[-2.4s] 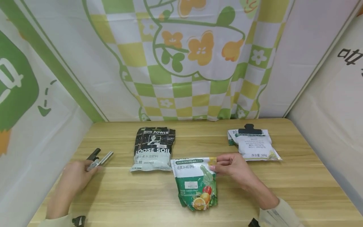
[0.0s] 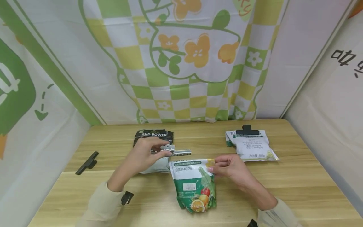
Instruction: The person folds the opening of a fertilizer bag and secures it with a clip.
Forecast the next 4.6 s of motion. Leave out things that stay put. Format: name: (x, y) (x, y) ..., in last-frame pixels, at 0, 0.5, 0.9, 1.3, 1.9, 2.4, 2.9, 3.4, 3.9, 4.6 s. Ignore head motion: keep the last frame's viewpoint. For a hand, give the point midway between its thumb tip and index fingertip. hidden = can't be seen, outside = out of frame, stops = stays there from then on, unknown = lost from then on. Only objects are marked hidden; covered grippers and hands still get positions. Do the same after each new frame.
white piano-key pattern clip: (175, 152) (187, 150) (191, 151) (194, 155) (195, 160) stops
left hand: (166, 148) (177, 148) (183, 150) (186, 151) (188, 154) (190, 157) (189, 158) (190, 157) (192, 156) (171, 161)

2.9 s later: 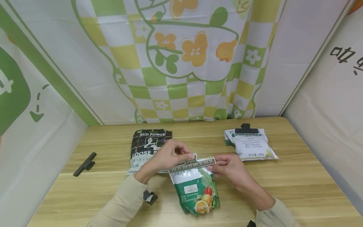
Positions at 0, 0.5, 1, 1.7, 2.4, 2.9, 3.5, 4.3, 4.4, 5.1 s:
white piano-key pattern clip: (193, 164) (193, 163) (193, 163) (193, 162) (193, 162) (195, 161) (198, 150) (198, 136) (198, 135) (199, 131)
green and white fertilizer bag: (195, 187) (195, 186) (195, 186) (195, 185) (195, 185) (197, 185) (198, 174) (199, 157) (199, 155) (200, 148)
left hand: (188, 158) (189, 157) (190, 156) (170, 161) (183, 189) (184, 188) (186, 178) (188, 160) (188, 158) (189, 151)
right hand: (202, 164) (203, 164) (204, 163) (205, 163) (204, 163) (205, 162) (210, 154) (210, 139) (209, 138) (207, 134)

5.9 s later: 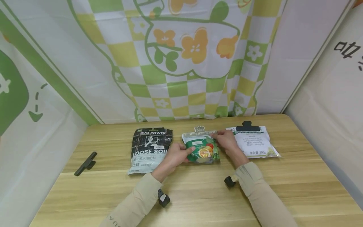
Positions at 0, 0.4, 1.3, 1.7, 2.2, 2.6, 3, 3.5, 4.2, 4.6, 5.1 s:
left hand: (188, 149) (188, 149) (179, 143) (161, 132) (145, 131) (135, 132) (132, 136) (130, 139) (132, 146) (135, 150) (132, 148)
right hand: (208, 133) (208, 132) (208, 131) (201, 130) (184, 134) (174, 137) (169, 141) (164, 146) (159, 154) stops

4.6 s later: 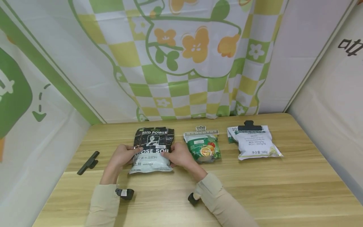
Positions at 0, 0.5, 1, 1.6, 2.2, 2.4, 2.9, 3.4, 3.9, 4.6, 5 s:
black and white Loose Soil bag: (153, 149) (153, 150) (152, 150) (154, 145) (157, 141) (160, 142) (172, 146) (187, 156) (201, 164) (203, 167) (203, 167)
left hand: (136, 149) (134, 147) (134, 146) (135, 141) (137, 136) (139, 138) (152, 147) (168, 156) (182, 164) (185, 167) (185, 167)
right hand: (160, 155) (160, 154) (160, 153) (160, 151) (166, 144) (170, 147) (186, 155) (200, 160) (212, 166) (215, 170) (213, 169)

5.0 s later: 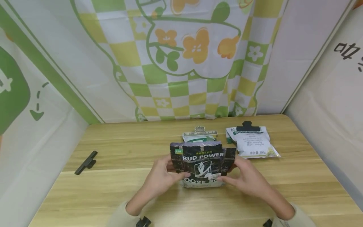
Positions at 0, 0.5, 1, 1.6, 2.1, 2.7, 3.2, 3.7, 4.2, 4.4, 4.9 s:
left hand: (184, 167) (186, 160) (187, 161) (181, 162) (175, 163) (178, 150) (180, 156) (183, 162) (182, 161) (181, 161) (178, 160)
right hand: (212, 169) (211, 159) (211, 156) (221, 163) (212, 159) (214, 150) (211, 158) (211, 160) (212, 160) (213, 159) (213, 157)

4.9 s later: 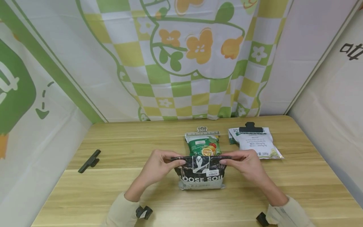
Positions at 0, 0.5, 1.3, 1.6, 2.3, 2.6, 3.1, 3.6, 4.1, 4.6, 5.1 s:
black and white Loose Soil bag: (201, 172) (198, 173) (195, 179) stops
left hand: (181, 160) (178, 158) (174, 160) (172, 160) (170, 160) (169, 159) (154, 149) (129, 139) (107, 143) (92, 155) (90, 162)

